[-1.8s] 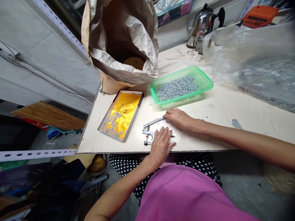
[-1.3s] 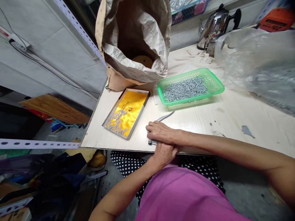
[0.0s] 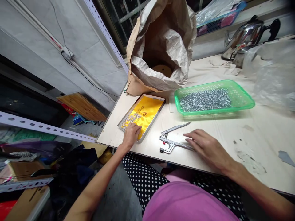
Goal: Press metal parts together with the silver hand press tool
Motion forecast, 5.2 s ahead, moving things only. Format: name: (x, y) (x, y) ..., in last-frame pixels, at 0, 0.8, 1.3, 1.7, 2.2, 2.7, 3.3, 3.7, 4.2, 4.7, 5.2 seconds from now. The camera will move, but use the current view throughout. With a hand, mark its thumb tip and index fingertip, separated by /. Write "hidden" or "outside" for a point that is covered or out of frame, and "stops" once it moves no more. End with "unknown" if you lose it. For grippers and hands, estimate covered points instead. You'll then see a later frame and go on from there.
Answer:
silver hand press tool: (171, 141) (170, 141) (171, 141) (171, 141) (172, 141) (172, 145) stops
left hand: (140, 128)/(142, 129) (140, 133)/(140, 136) (146, 133)/(146, 134) (166, 143)/(163, 145) (168, 146)/(162, 148) (171, 155)/(161, 154) (171, 156)/(163, 154) (170, 155)/(162, 154) (171, 154)/(163, 153) (170, 153)/(163, 153) (169, 150)/(161, 153)
right hand: (189, 139)/(182, 136) (187, 148)/(183, 147) (185, 148)/(181, 144) (182, 145)/(179, 143) (182, 145)/(180, 143) (181, 140)/(178, 131) (179, 153)/(174, 131) (179, 152)/(174, 132) (180, 152)/(176, 136) stops

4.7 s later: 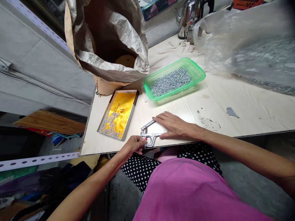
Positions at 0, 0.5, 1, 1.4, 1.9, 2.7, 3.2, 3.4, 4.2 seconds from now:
silver hand press tool: (152, 134) (152, 133) (156, 132) (158, 128) (156, 129) (146, 133) (145, 138) (145, 138) (152, 127)
left hand: (151, 141)/(145, 144) (149, 139)/(143, 144) (158, 136)/(157, 124) (160, 134)/(157, 123) (157, 129)/(154, 130) (177, 147)/(171, 131) (178, 149)/(169, 128) (178, 148)/(170, 128) (116, 132)/(117, 134)
right hand: (159, 137)/(152, 120) (159, 136)/(153, 122) (159, 136)/(151, 120) (165, 134)/(162, 122) (158, 126)/(161, 127) (156, 111)/(157, 111) (136, 146)/(134, 143) unknown

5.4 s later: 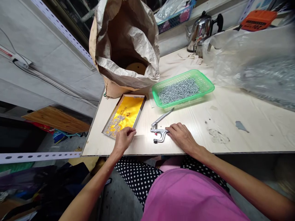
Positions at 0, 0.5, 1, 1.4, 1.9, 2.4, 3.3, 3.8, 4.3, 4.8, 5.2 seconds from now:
silver hand press tool: (162, 130) (162, 130) (162, 130) (162, 130) (162, 130) (162, 133) (163, 140) (163, 140) (162, 139) (167, 137) (171, 136)
left hand: (135, 132)/(136, 132) (148, 137)/(148, 138) (144, 139)/(146, 140) (155, 134)/(153, 136) (158, 136)/(155, 139) (162, 140)/(154, 143) (163, 149)/(157, 149) (164, 149)/(157, 150) (164, 148)/(157, 150) (171, 143)/(168, 129) (171, 140)/(171, 131)
right hand: (168, 132)/(166, 130) (168, 132)/(167, 130) (168, 132)/(167, 130) (168, 132)/(167, 130) (168, 131)/(167, 130) (169, 133)/(168, 133) (170, 142)/(166, 127) (173, 143)/(166, 122) (172, 141)/(172, 129) (171, 140)/(171, 130) (177, 139)/(176, 132)

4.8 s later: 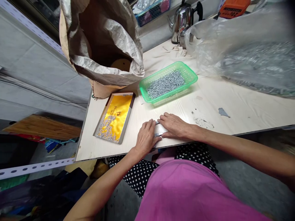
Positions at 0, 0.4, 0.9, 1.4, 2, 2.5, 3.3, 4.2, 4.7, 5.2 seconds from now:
silver hand press tool: (157, 132) (161, 130) (161, 130) (148, 134) (147, 137) (149, 124) (152, 131) (155, 128) stops
left hand: (161, 138)/(157, 124) (161, 135)/(160, 126) (161, 135)/(160, 125) (176, 149)/(172, 134) (178, 150)/(167, 128) (177, 142)/(173, 126) (109, 132)/(110, 132) (141, 133)/(141, 133) (151, 133)/(148, 136) (152, 134)/(149, 137)
right hand: (161, 135)/(160, 125) (166, 132)/(165, 126) (165, 132)/(164, 125) (159, 115)/(161, 115) (147, 140)/(142, 139) (140, 141)/(140, 141) (158, 128)/(158, 127) (164, 129)/(163, 129) stops

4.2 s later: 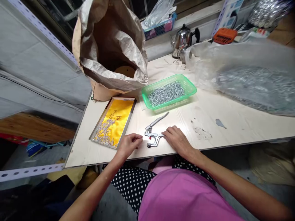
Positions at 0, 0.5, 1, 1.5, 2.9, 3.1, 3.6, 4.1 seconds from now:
silver hand press tool: (156, 134) (156, 135) (156, 134) (156, 136) (161, 135) (162, 135) (160, 136) hidden
left hand: (142, 139)/(142, 139) (153, 139)/(149, 142) (153, 140)/(149, 144) (154, 143)/(149, 147) (162, 141)/(162, 125) (164, 141)/(162, 125) (165, 136)/(161, 137) unknown
right hand: (164, 136)/(163, 136) (165, 135)/(163, 136) (165, 135)/(164, 137) (163, 141)/(160, 121) (166, 142)/(162, 125) (168, 141)/(165, 126) (166, 133)/(166, 135) (188, 154)/(186, 141)

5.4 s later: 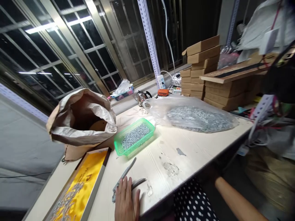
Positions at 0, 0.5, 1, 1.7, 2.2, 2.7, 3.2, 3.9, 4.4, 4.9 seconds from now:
silver hand press tool: (127, 182) (123, 184) (121, 190) (122, 196) (122, 199) (123, 198) (119, 205) (121, 203) stops
left hand: (133, 193)/(130, 179) (134, 193)/(132, 180) (139, 196)/(138, 183) (140, 201)/(139, 191) (114, 213)/(114, 214) (114, 210)/(113, 215) (104, 219)/outside (61, 196)/(65, 196) (67, 211)/(71, 211) (68, 208)/(71, 208)

